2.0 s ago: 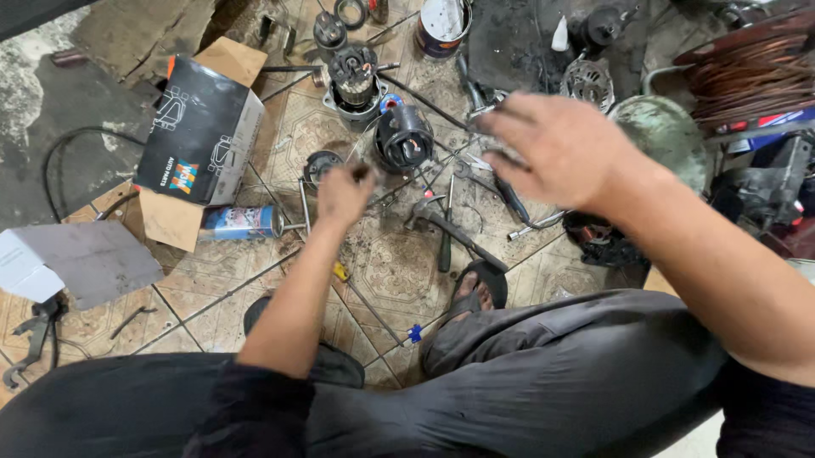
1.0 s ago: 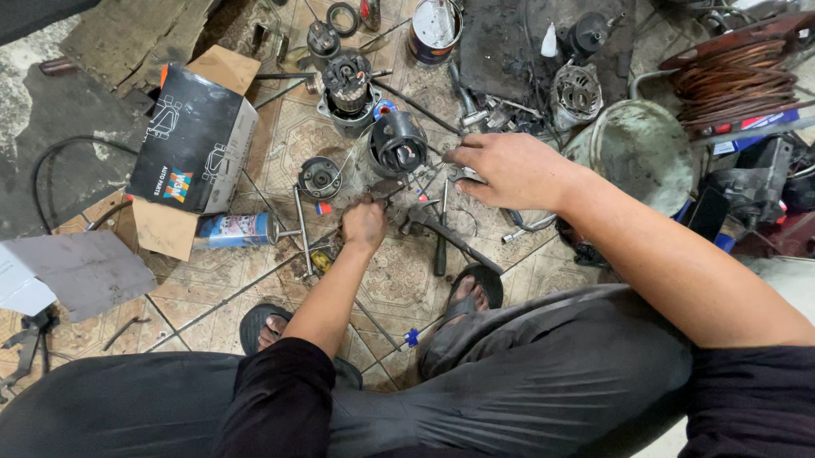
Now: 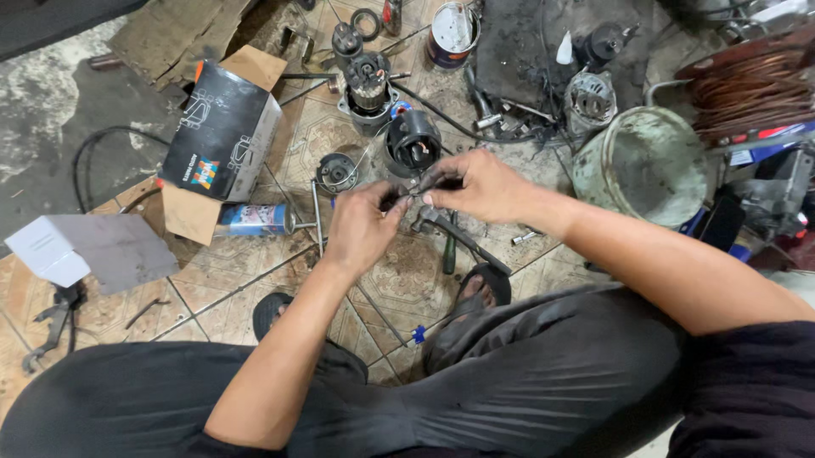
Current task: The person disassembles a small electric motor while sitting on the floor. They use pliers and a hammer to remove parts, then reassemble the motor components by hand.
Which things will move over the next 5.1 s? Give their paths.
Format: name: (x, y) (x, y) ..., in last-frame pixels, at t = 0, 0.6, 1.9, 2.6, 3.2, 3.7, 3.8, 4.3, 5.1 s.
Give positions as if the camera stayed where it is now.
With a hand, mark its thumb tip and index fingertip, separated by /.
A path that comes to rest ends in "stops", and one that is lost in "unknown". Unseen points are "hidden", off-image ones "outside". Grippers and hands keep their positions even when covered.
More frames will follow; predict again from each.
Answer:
black-handled soldering iron: (519, 177) (519, 177) (519, 177) (519, 177) (509, 161) (505, 155) (508, 154) (498, 141) (477, 136)
left hand: (407, 202)/(404, 192) (418, 197)/(418, 192) (415, 163)/(380, 146) (432, 144)/(416, 123) (428, 139)/(411, 83) (373, 178)/(364, 172) (392, 208)/(382, 200) (404, 206)/(402, 200) (411, 179)/(407, 175)
right hand: (429, 201)/(428, 190) (430, 203)/(425, 188) (429, 138)/(430, 113) (431, 178)/(414, 163) (472, 173)/(457, 169) (504, 194)/(519, 188) (506, 192)/(519, 185) (509, 194)/(513, 179) (489, 193)/(491, 178)

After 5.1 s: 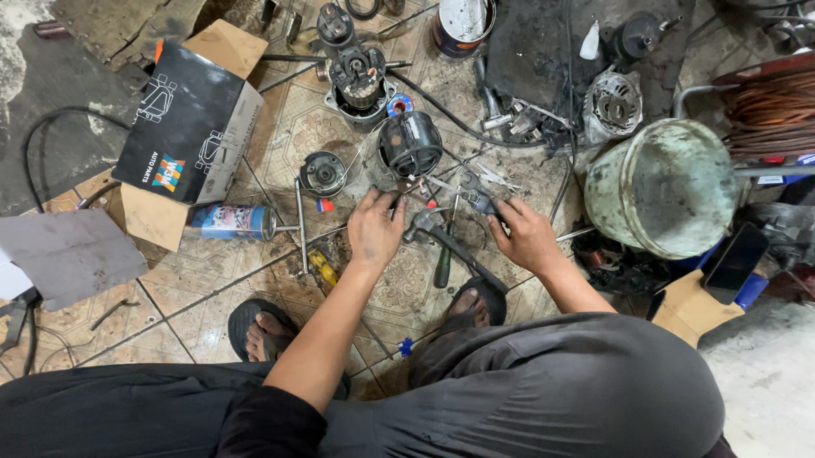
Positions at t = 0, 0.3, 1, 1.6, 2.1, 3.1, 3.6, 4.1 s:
black-handled soldering iron: (479, 201) (480, 201) (480, 205) (481, 203) (480, 202) (486, 205) (522, 214) (520, 223)
small carbon brush with copper lead: (393, 206) (395, 205) (392, 203) (416, 194) (415, 190) (412, 200) (417, 212) (403, 227)
left hand: (402, 200)/(398, 193) (403, 199)/(399, 193) (398, 201)/(392, 195) (427, 195)/(421, 193) (426, 191)/(421, 190) (419, 205)/(414, 198) (423, 216)/(417, 209) (407, 239)/(400, 224)
right hand: (491, 219)/(494, 202) (490, 219)/(495, 202) (491, 222)/(494, 204) (492, 221)/(495, 203) (491, 219)/(495, 201) (495, 224)/(502, 205) (520, 230)/(535, 219) (528, 218)/(544, 195)

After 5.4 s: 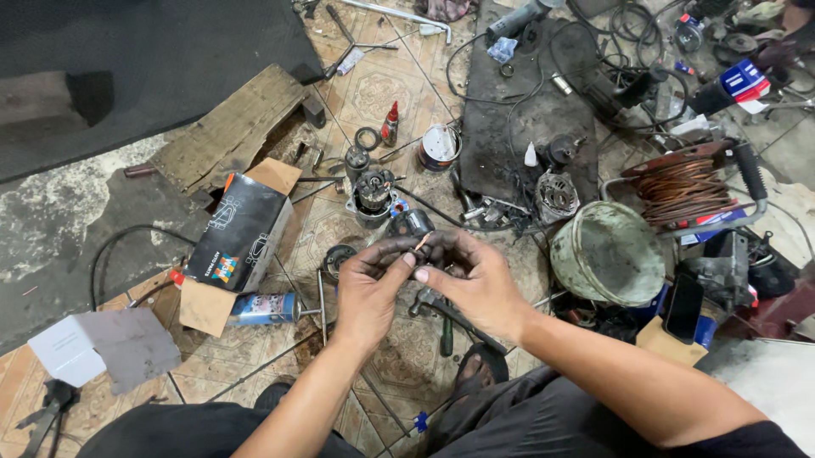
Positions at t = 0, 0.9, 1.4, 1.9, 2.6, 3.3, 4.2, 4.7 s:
small carbon brush with copper lead: (419, 248) (421, 254) (420, 252) (422, 250) (431, 252) (417, 240) (447, 254) (447, 246)
left hand: (409, 259)/(414, 245) (403, 239)/(407, 220) (405, 241)/(406, 229) (409, 242)/(412, 231) (418, 248)/(418, 238) (416, 245)/(416, 239) (438, 263)/(435, 245) (434, 256)/(428, 229)
right hand: (421, 274)/(423, 246) (444, 287)/(439, 267) (448, 282)/(441, 264) (450, 273)/(444, 254) (452, 274)/(450, 256) (509, 276)/(557, 234) (467, 261)/(468, 242) (466, 257)/(471, 244)

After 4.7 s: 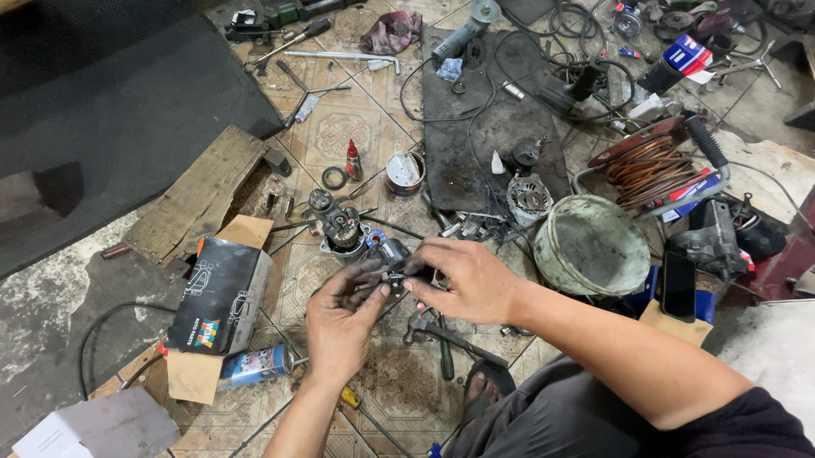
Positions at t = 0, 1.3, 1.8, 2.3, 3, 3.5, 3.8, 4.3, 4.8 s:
black-handled soldering iron: hidden hidden hidden hidden hidden (483, 302) (483, 302) (480, 293) (469, 278)
small carbon brush with copper lead: (395, 279) (396, 282) (399, 282) (397, 285) (397, 284) (377, 308) (398, 304) (401, 296) (394, 294)
left hand: (386, 290)/(377, 264) (392, 293)/(389, 270) (397, 292)/(390, 270) (394, 295)/(392, 276) (389, 291)/(389, 284) (380, 307)/(379, 305) (402, 305)/(397, 303) (405, 299)/(402, 298) (401, 297)/(398, 296)
right hand: (410, 288)/(416, 273) (411, 286)/(407, 266) (412, 291)/(409, 271) (410, 295)/(408, 274) (413, 288)/(411, 265) (475, 251)/(474, 233) (489, 306)/(499, 298) (486, 309)/(495, 299) (480, 295)/(486, 279)

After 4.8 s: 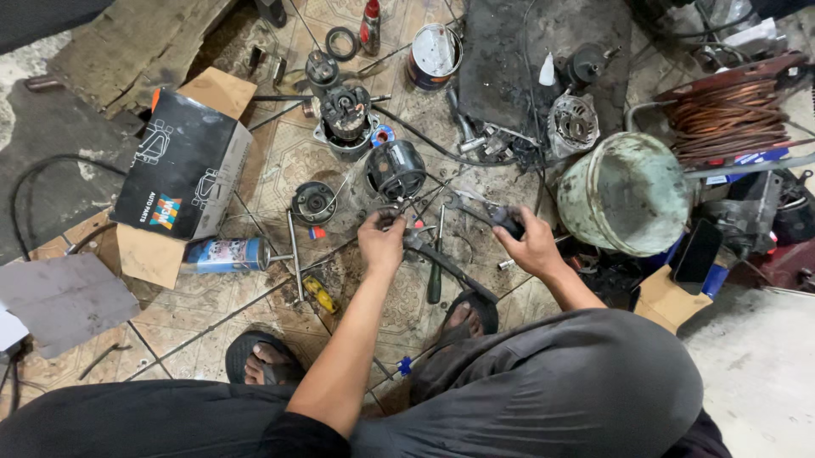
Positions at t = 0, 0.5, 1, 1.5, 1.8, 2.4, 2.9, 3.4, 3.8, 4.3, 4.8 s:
black-handled soldering iron: (497, 214) (464, 216) (462, 214) (464, 215) (464, 215) (464, 215) (465, 214) (464, 214) (465, 215) (467, 214) (476, 214)
right hand: (497, 231)/(508, 214) (477, 236)/(484, 216) (474, 236)/(477, 214) (474, 237)/(477, 215) (473, 236)/(476, 215) (474, 236)/(477, 214) (474, 236)/(476, 214) (474, 236)/(475, 214) (473, 238)/(476, 216) (474, 235)/(478, 214) (482, 237)/(491, 214)

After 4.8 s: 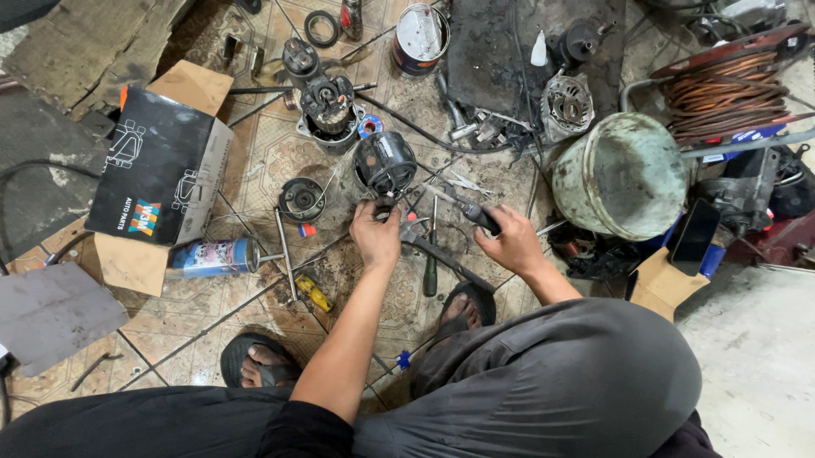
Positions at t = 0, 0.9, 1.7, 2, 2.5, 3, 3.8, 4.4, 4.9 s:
black-handled soldering iron: (469, 210) (489, 215) (487, 218) (489, 233) (489, 233) (489, 233) (489, 217) (483, 153) (482, 166)
left hand: (396, 208)/(389, 202) (397, 207)/(390, 203) (396, 209)/(389, 203) (397, 209)/(387, 202) (388, 226)/(381, 218) (357, 204)/(350, 198) (407, 147)/(376, 140) (397, 178)/(371, 137) (391, 185)/(367, 144)
right hand: (476, 231)/(485, 207) (487, 234)/(502, 209) (491, 231)/(506, 206) (500, 207)/(509, 178) (414, 191)/(393, 180) (418, 190)/(393, 174) (491, 247)/(507, 238) (493, 169)/(491, 142) (502, 182)/(499, 151)

